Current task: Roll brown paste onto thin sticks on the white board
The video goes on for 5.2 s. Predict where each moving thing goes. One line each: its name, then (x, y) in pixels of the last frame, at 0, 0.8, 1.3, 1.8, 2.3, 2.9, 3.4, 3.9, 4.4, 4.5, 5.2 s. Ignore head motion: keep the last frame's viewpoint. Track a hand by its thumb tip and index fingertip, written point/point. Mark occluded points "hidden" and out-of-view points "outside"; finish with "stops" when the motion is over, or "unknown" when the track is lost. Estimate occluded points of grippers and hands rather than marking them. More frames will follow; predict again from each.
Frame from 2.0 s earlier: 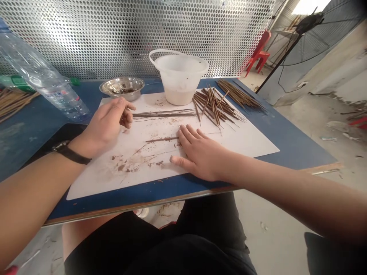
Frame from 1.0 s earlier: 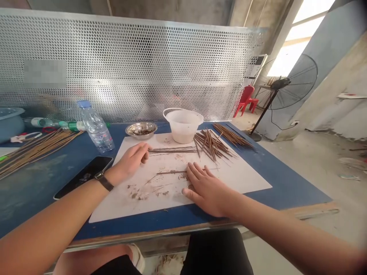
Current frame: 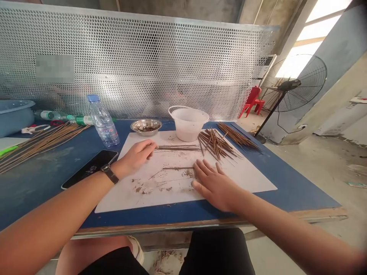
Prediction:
thin stick coated with brown paste: (188, 168) (189, 169) (192, 171) (194, 170) (197, 171) (197, 165) (199, 166) (200, 166) (203, 172) stops
left hand: (156, 144)/(152, 153) (159, 147)/(155, 154) (159, 148)/(155, 155) (162, 149)/(158, 153) (161, 150)/(158, 154) (162, 149)/(159, 153) (161, 149)/(158, 152) (159, 149)/(159, 152) stops
right hand: (188, 183)/(192, 165) (185, 191)/(190, 166) (189, 191)/(194, 168) (193, 190)/(196, 168) (200, 196)/(199, 171) (197, 182)/(200, 162) (202, 182)/(201, 162) (206, 185)/(206, 163) (210, 203)/(209, 170) (197, 197)/(202, 169) (209, 194)/(206, 170)

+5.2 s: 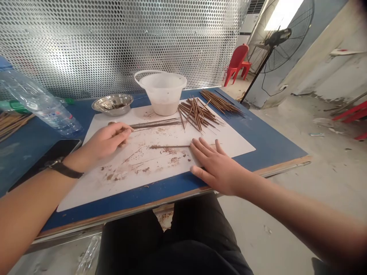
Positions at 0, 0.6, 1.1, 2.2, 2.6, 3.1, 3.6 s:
thin stick coated with brown paste: (183, 146) (186, 149) (186, 143) (160, 109) (155, 121) stops
left hand: (129, 132)/(132, 134) (130, 133)/(132, 135) (135, 136)/(133, 138) (110, 111)/(124, 127) (118, 117)/(123, 128) (125, 128)/(124, 133) (127, 131)/(126, 133)
right hand: (187, 168)/(186, 144) (197, 178)/(194, 148) (218, 145)/(213, 143) (183, 99)/(201, 106) (180, 114)/(191, 119) (177, 114)/(194, 120) (180, 113)/(194, 120)

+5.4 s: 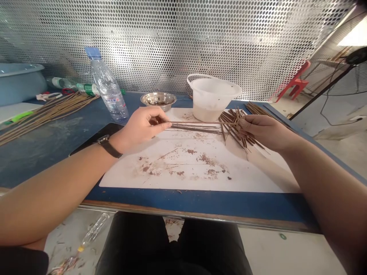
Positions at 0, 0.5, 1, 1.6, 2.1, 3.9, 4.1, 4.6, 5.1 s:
left hand: (172, 124)/(167, 127) (171, 123)/(169, 119) (173, 121)/(171, 121) (175, 120)/(173, 121) (173, 121)/(173, 123) (171, 123)/(168, 121) (172, 123)/(170, 123) (171, 126)/(170, 127) (173, 126)/(168, 124)

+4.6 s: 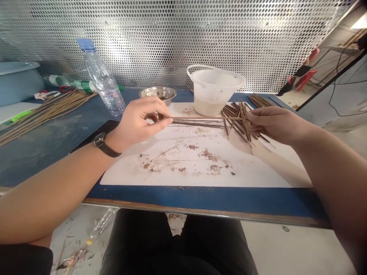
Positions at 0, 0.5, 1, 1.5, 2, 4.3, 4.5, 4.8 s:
thin stick coated with brown paste: (206, 118) (207, 118) (208, 118) (207, 119) (208, 117) (295, 105) (287, 105) (278, 111)
right hand: (238, 114)/(256, 126) (239, 113)/(259, 127) (242, 115)/(259, 127) (244, 115)/(258, 128) (239, 113)/(259, 125) (312, 106)/(309, 112) (300, 106)/(301, 114) (281, 122)/(291, 128)

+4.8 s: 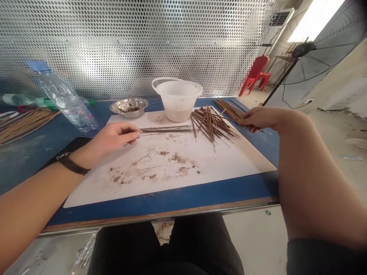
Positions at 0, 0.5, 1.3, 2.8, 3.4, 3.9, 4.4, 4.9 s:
left hand: (145, 134)/(140, 138) (145, 135)/(141, 138) (120, 129)/(114, 128) (143, 130)/(143, 127) (144, 133)/(139, 134) (139, 126)/(138, 126) (132, 116)/(134, 122) (135, 123)/(134, 123)
right hand: (236, 123)/(242, 127) (234, 123)/(234, 125) (145, 127)/(146, 129) (137, 127)/(142, 127) (134, 134)/(139, 131) (123, 119)/(138, 121) (123, 126)/(131, 126) (133, 111)/(144, 114)

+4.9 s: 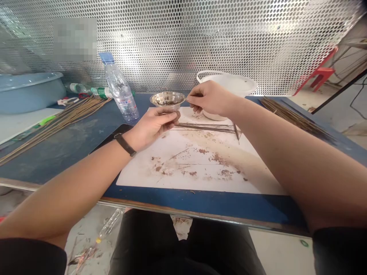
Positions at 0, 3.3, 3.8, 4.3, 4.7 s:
lump of brown paste: (176, 116) hidden (190, 124) (162, 114) hidden
right hand: (178, 102)/(188, 106) (130, 181)/(98, 115) (179, 83)/(177, 61) (184, 92)/(183, 97) (179, 114)/(177, 112)

